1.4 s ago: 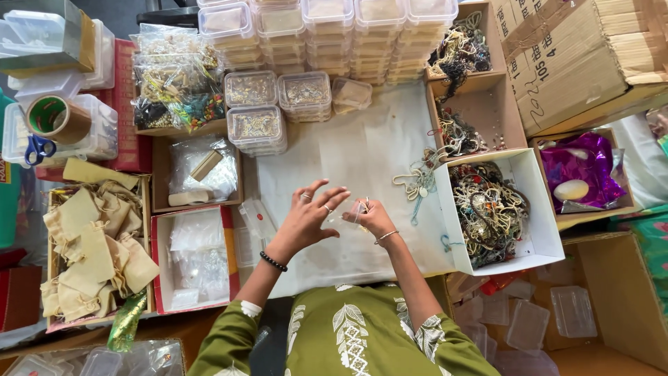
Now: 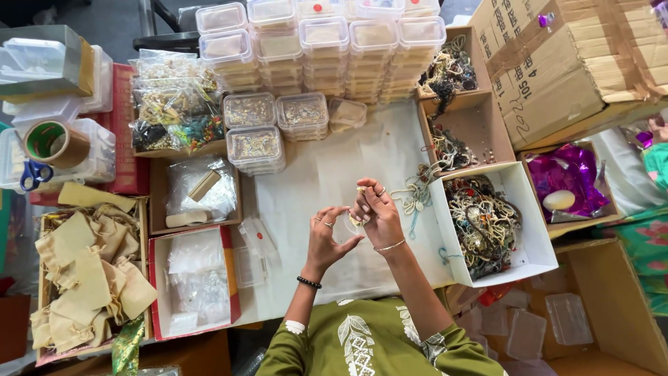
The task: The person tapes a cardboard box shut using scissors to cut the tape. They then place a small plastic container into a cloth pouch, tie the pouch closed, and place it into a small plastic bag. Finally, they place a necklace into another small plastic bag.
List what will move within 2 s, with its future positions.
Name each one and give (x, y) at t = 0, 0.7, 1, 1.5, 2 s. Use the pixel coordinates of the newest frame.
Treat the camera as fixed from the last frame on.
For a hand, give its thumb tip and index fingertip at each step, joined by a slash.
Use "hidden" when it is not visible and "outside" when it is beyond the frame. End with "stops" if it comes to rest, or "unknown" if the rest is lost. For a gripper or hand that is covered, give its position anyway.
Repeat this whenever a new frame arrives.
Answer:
small gold necklace: (358, 212) (359, 212) (351, 217) (346, 223) hidden
left hand: (361, 236)/(345, 208) (363, 234)/(347, 207) (361, 230)/(346, 205) (357, 230)/(344, 204) (362, 234)/(359, 202)
right hand: (371, 188)/(361, 185) (377, 190)/(354, 186) (357, 203)/(350, 191) (357, 221)/(347, 212) (352, 218)/(352, 201)

